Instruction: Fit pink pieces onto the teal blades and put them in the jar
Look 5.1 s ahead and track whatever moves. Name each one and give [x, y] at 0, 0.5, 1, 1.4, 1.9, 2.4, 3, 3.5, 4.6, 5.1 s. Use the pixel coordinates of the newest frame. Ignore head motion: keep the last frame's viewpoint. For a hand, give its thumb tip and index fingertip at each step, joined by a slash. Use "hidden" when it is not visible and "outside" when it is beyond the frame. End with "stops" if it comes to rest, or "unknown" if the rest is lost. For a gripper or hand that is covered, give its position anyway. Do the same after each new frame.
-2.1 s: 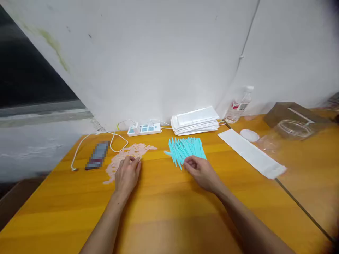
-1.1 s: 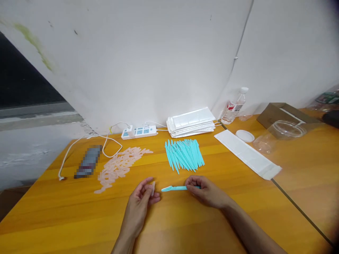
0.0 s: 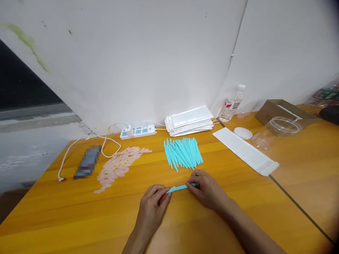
teal blade: hidden hidden hidden [186, 155] [181, 181] [181, 180] [182, 179] [184, 193] stops
teal blade: hidden hidden hidden hidden hidden hidden hidden hidden [190, 164] [179, 178]
translucent pink cap: hidden hidden hidden hidden [159, 179] [161, 179] [163, 180] [171, 196] hidden hidden
translucent pink cap: hidden hidden hidden hidden hidden hidden hidden hidden [131, 176] [143, 178]
left hand: [170, 195]/[172, 192] [163, 190]/[164, 185] [127, 168]/[128, 165] [132, 166]/[132, 168] [157, 179]/[156, 176] [158, 180]/[156, 178] [159, 181]/[157, 179] [172, 199]/[174, 195] [128, 178]/[127, 176] [141, 178]/[142, 172]
right hand: [188, 182]/[189, 189] [184, 163]/[186, 161] [181, 156]/[181, 156] [182, 158]/[181, 160] [185, 181]/[186, 184] [186, 180]/[187, 184] [185, 176]/[190, 187] [190, 183]/[202, 192] [188, 166]/[190, 167] [191, 178]/[193, 182]

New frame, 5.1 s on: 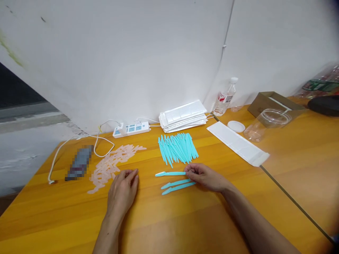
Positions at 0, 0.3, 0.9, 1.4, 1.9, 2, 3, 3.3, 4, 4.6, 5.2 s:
teal blade: [173, 174] [174, 173] [175, 174] [180, 195] stops
teal blade: hidden hidden hidden hidden hidden hidden [179, 167] [176, 175] [177, 177] [176, 184] [182, 200]
translucent pink cap: [137, 176] [147, 177] [155, 177] [167, 197] hidden hidden hidden hidden hidden hidden hidden
translucent pink cap: hidden hidden hidden hidden hidden hidden [135, 174] [152, 177] [154, 182] [162, 187] hidden
left hand: [135, 177]/[136, 171] [146, 175]/[145, 169] [154, 178]/[153, 177] [170, 199]/[174, 196] [144, 179]/[144, 176] [135, 175]/[135, 173] [134, 179]/[136, 176] [152, 182]/[153, 178] [154, 185]/[156, 181] [164, 191]/[166, 182] [168, 207]/[162, 207]
right hand: [184, 174]/[187, 177] [186, 173]/[188, 176] [186, 173]/[188, 177] [198, 192]/[198, 195] [186, 155]/[189, 154] [183, 153]/[186, 151] [185, 169]/[184, 172] [183, 177]/[184, 178] [183, 178]/[184, 178] [182, 186]/[181, 187] [192, 164]/[193, 168]

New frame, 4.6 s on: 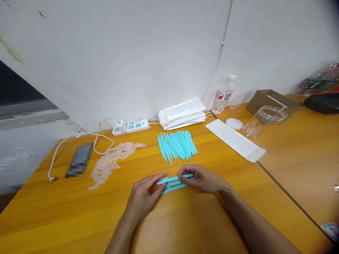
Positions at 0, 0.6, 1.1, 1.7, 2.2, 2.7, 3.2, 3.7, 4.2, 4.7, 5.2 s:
teal blade: [175, 179] [181, 194] stops
teal blade: hidden hidden hidden [187, 162] [180, 172] [179, 173] [178, 188] [179, 201] [181, 198] stops
teal blade: hidden hidden hidden hidden hidden hidden hidden hidden hidden [184, 147] [177, 165]
translucent pink cap: hidden hidden hidden hidden [142, 172] [159, 174] [167, 192] hidden hidden hidden hidden
translucent pink cap: hidden hidden hidden hidden hidden hidden hidden hidden hidden [109, 180] [132, 177]
left hand: [163, 186]/[166, 177] [167, 201]/[161, 201] [144, 178]/[139, 186] [108, 176]/[108, 176] [138, 178]/[142, 174] [154, 181]/[162, 174] [171, 193]/[176, 187] [169, 206]/[169, 203] [124, 178]/[120, 179] [108, 182]/[107, 181] [130, 179]/[131, 175]
right hand: [181, 180]/[180, 182] [190, 160]/[192, 164] [180, 150]/[182, 150] [187, 161]/[188, 164] [185, 172]/[186, 176] [185, 174]/[185, 178] [188, 188]/[190, 193] [189, 196]/[191, 203] [178, 152]/[181, 150] [184, 148]/[183, 150] [184, 163]/[185, 167]

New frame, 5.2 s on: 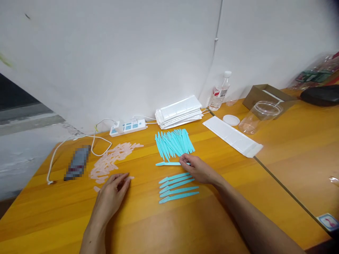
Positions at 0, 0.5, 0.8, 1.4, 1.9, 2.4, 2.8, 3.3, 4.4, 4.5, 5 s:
teal blade: [174, 164] [172, 168] [172, 168] [171, 170] [175, 189] [181, 204] [181, 204] [181, 204] [181, 204] [181, 204] [186, 202]
teal blade: hidden hidden hidden hidden hidden hidden hidden [181, 146] [178, 194] [185, 213] [188, 205]
translucent pink cap: [130, 178] [147, 175] [147, 173] [152, 176] [162, 194] hidden hidden hidden hidden hidden hidden
translucent pink cap: [97, 189] [97, 189] [97, 189] [97, 189] [97, 189] [97, 189] [101, 189] [133, 175] [161, 199] hidden hidden
left hand: [129, 179]/[129, 175] [144, 174]/[145, 171] [147, 177]/[148, 170] [149, 178]/[153, 177] [163, 200]/[169, 190] [138, 199]/[140, 186] [98, 193]/[101, 188] [131, 178]/[132, 175] [165, 202]/[170, 195] [166, 214]/[173, 207] [185, 208]/[188, 186]
right hand: [181, 161]/[183, 166] [180, 163]/[183, 169] [180, 164]/[183, 169] [179, 165]/[182, 171] [181, 175]/[187, 181] [188, 150]/[191, 153] [179, 149]/[180, 149] [181, 145]/[180, 147] [183, 178]/[189, 183] [185, 165]/[190, 171] [191, 150]/[192, 152]

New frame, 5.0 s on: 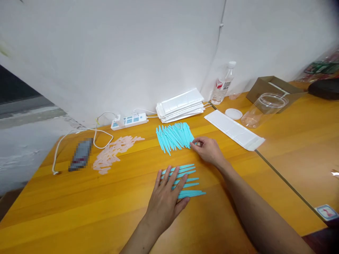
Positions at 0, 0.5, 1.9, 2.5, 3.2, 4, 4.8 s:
teal blade: hidden [188, 136] [173, 163] [187, 200] [186, 195] [185, 201] [185, 201]
teal blade: hidden hidden hidden hidden hidden [184, 138] [174, 161]
left hand: [185, 197]/[188, 177] [138, 180]/[135, 165] [159, 171]/[162, 170] [173, 210]/[178, 203] [170, 206]/[176, 197] [111, 180]/[113, 172] [122, 176]/[122, 173]
right hand: [191, 143]/[193, 145] [188, 137]/[188, 138] [184, 163]/[181, 164] [191, 148]/[191, 150] [180, 144]/[182, 141] [185, 137]/[185, 139] [185, 158]/[178, 161]

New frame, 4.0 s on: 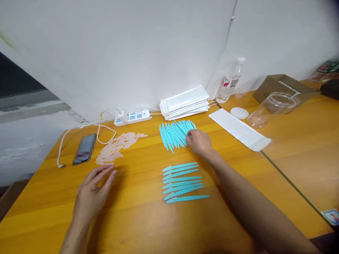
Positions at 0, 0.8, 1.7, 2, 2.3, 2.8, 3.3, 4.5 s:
teal blade: [187, 135] [177, 158] [173, 162] [178, 176] [190, 208] stops
teal blade: hidden hidden hidden hidden hidden hidden [180, 136] [177, 157]
translucent pink cap: hidden [125, 166] [161, 167] [165, 184] hidden hidden hidden hidden
left hand: [114, 174]/[116, 167] [125, 172]/[125, 168] [159, 171]/[162, 167] [162, 191]/[165, 188] [171, 220]/[178, 210] [123, 174]/[123, 169] [111, 166]/[114, 159] [154, 159]/[155, 157]
right hand: [189, 135]/[188, 137] [188, 155]/[181, 158] [183, 161]/[178, 163] [187, 175]/[182, 170] [200, 145]/[197, 148] [185, 143]/[187, 142] [181, 138]/[180, 139] [184, 154]/[183, 159]

